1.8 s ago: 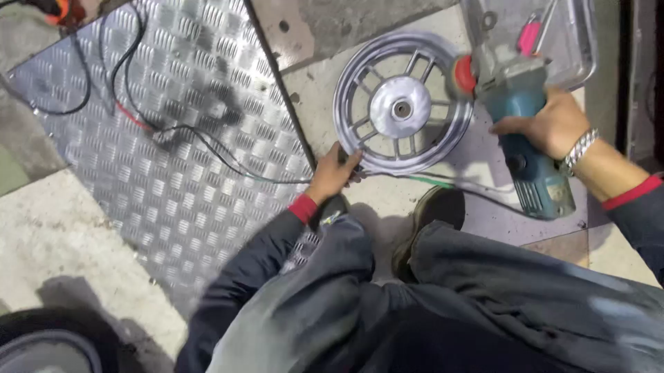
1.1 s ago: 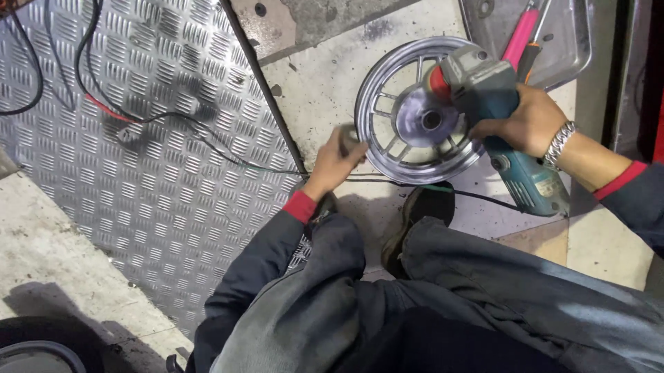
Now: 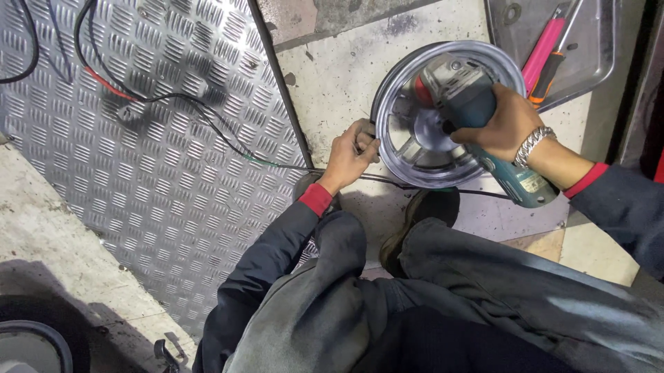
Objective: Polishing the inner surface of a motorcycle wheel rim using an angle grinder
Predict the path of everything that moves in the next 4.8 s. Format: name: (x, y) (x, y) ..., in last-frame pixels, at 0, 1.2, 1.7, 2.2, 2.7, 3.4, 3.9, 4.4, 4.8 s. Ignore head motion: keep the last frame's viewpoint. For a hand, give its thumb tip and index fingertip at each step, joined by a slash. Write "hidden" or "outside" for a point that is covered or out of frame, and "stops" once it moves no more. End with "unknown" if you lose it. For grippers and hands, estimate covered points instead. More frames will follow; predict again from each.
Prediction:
silver motorcycle wheel rim: (448, 115) (448, 113) (448, 113) (449, 113) (436, 108) (425, 102) stops
teal angle grinder with red brush: (486, 124) (487, 123) (474, 129) (472, 133) (490, 126) (495, 108) (485, 101) (501, 93) (493, 88)
left hand: (379, 141)/(375, 134) (382, 150)/(375, 124) (380, 151)/(375, 126) (381, 157)/(377, 130) (365, 109)/(371, 72) (370, 140)/(361, 101) stops
right hand: (452, 138)/(486, 109) (456, 138)/(483, 106) (446, 146)/(470, 107) (441, 150)/(470, 116) (457, 146)/(486, 110) (455, 118)/(475, 92) (445, 116)/(468, 86) (461, 108)/(476, 81) (458, 106)/(476, 81)

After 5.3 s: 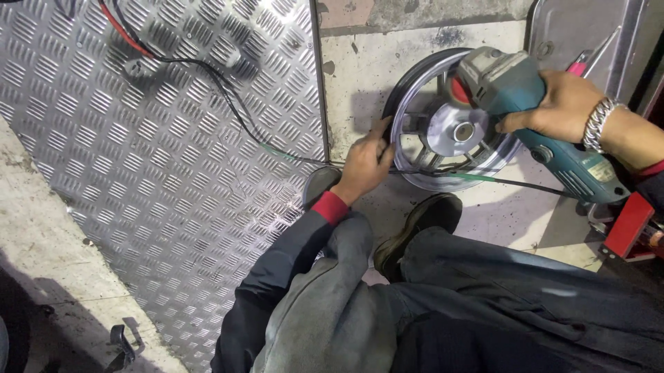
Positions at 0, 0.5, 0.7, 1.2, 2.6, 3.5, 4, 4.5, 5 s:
silver motorcycle wheel rim: (456, 120) (457, 121) (457, 121) (459, 121) (450, 117) (422, 122) (424, 123) (429, 56) (480, 70)
teal angle grinder with red brush: (531, 116) (498, 129) (488, 134) (484, 135) (521, 150) (534, 167) (504, 178) (482, 179) (450, 174)
left hand: (391, 147)/(388, 116) (394, 159)/(390, 119) (394, 158)/(390, 120) (391, 157)/(390, 121) (391, 153)/(374, 120) (360, 148)/(349, 127) (391, 112)/(368, 78) (420, 68)/(360, 18) (461, 74)/(422, 40)
right hand: (499, 127)/(520, 102) (465, 145)/(503, 91) (459, 151)/(495, 121) (454, 150)/(490, 115) (491, 168)/(521, 123) (507, 170)/(521, 144) (492, 184)/(490, 164) (482, 183)/(462, 164) (446, 177)/(435, 162)

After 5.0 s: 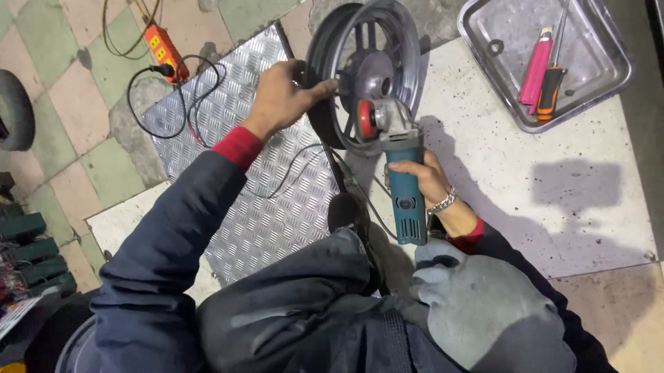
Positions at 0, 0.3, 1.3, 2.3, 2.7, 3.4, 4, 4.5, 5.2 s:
silver motorcycle wheel rim: (365, 77) (367, 84) (356, 89) (359, 98) (360, 104) (358, 106) (353, 100) (358, 100) (359, 105)
teal angle grinder with red brush: (402, 164) (399, 170) (388, 179) (381, 169) (390, 187) (396, 179) (391, 183) (394, 165) (395, 171)
left hand: (337, 84)/(318, 75) (330, 89)/(302, 72) (312, 103)/(290, 80) (316, 113)/(282, 83) (316, 107)/(283, 88) (314, 104)/(299, 107) (306, 93)/(292, 93) (318, 100)/(297, 106) (323, 111)/(297, 116)
right hand: (391, 165)/(389, 158) (386, 175)/(385, 163) (376, 184)/(376, 168) (372, 178)/(370, 162) (380, 194)/(380, 179) (382, 187)/(383, 172) (379, 194)/(381, 176) (379, 178)/(393, 153) (379, 188)/(397, 160)

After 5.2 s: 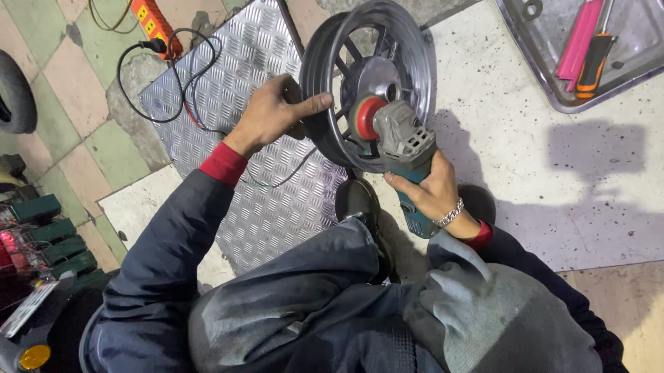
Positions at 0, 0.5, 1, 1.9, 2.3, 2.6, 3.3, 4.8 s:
silver motorcycle wheel rim: (368, 85) (370, 91) (370, 88) (363, 84) (362, 85) (362, 86) (361, 85) (382, 84)
teal angle grinder with red brush: (408, 157) (426, 154) (414, 167) (406, 176) (401, 173) (404, 175) (405, 176) (415, 182)
left hand: (328, 93)/(301, 98) (334, 107)/(305, 106) (331, 106)/(313, 99) (319, 96)/(290, 52) (320, 103)/(290, 61) (320, 103)/(289, 60) (320, 97)/(289, 56) (344, 113)/(313, 50)
right hand: (390, 176)/(411, 145) (401, 168)/(422, 143) (397, 184)/(414, 155) (390, 190)/(400, 160) (386, 191)/(395, 159) (390, 190)/(399, 163) (389, 191)/(400, 159) (400, 197)/(402, 177)

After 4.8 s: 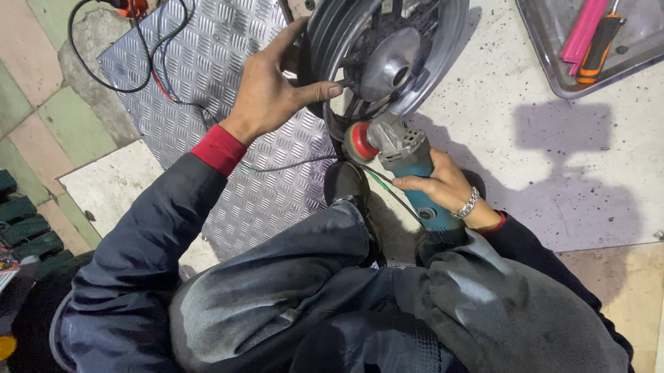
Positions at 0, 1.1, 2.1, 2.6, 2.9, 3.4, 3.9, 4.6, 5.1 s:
silver motorcycle wheel rim: (384, 60) (378, 59) (375, 58) (381, 60) (394, 60) (413, 68) (418, 73) (402, 66) (388, 55)
teal angle grinder with red brush: (410, 168) (407, 166) (420, 158) (427, 152) (419, 165) (407, 176) (407, 176) (402, 168) (431, 145)
left hand: (340, 92)/(307, 15) (333, 92)/(295, 25) (330, 89)/(294, 24) (336, 89)/(298, 17) (351, 108)/(316, 24) (367, 132)/(348, 49) (375, 139)/(355, 58) (352, 108)/(327, 34) (344, 85)/(309, 16)
right hand: (395, 183)/(397, 162) (391, 180)/(392, 157) (403, 173)/(419, 146) (408, 168)/(425, 141) (403, 182)/(408, 154) (390, 188)/(392, 162) (388, 181)/(394, 164) (386, 184)/(388, 158) (409, 153)/(427, 132)

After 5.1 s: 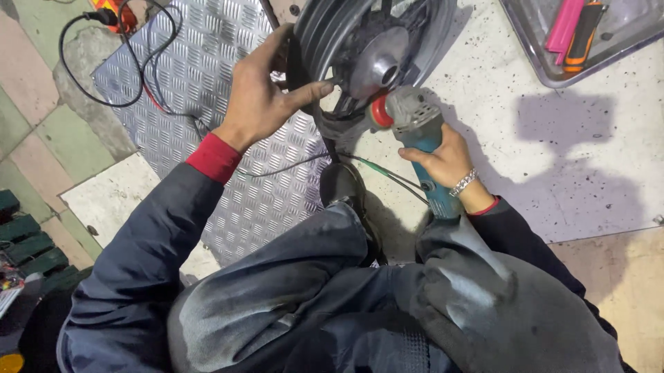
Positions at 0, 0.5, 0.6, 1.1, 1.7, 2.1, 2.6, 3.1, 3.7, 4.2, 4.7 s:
silver motorcycle wheel rim: (371, 57) (371, 54) (375, 59) (376, 59) (369, 56) (370, 57) (370, 56) (349, 59) (340, 23) (339, 50) (339, 53)
teal angle grinder with red brush: (422, 143) (415, 137) (413, 139) (412, 141) (420, 143) (405, 151) (404, 153) (410, 155) (411, 145) (398, 147) (388, 145)
left hand: (330, 88)/(291, 24) (334, 89)/(291, 25) (341, 96)/(302, 30) (342, 97)/(301, 31) (338, 84)/(291, 21) (338, 73)/(295, 10) (342, 80)/(298, 33) (306, 66)/(276, 52) (305, 37)/(275, 33) (305, 54)/(255, 1) (306, 62)/(255, 5)
right hand: (401, 152)/(418, 130) (395, 151)/(421, 131) (393, 151)/(415, 125) (390, 149)/(411, 123) (398, 154)/(418, 128) (385, 167)/(401, 133) (384, 170)/(401, 135) (391, 174)/(403, 139) (393, 159)/(402, 131) (381, 160)/(385, 134) (372, 159)/(380, 128)

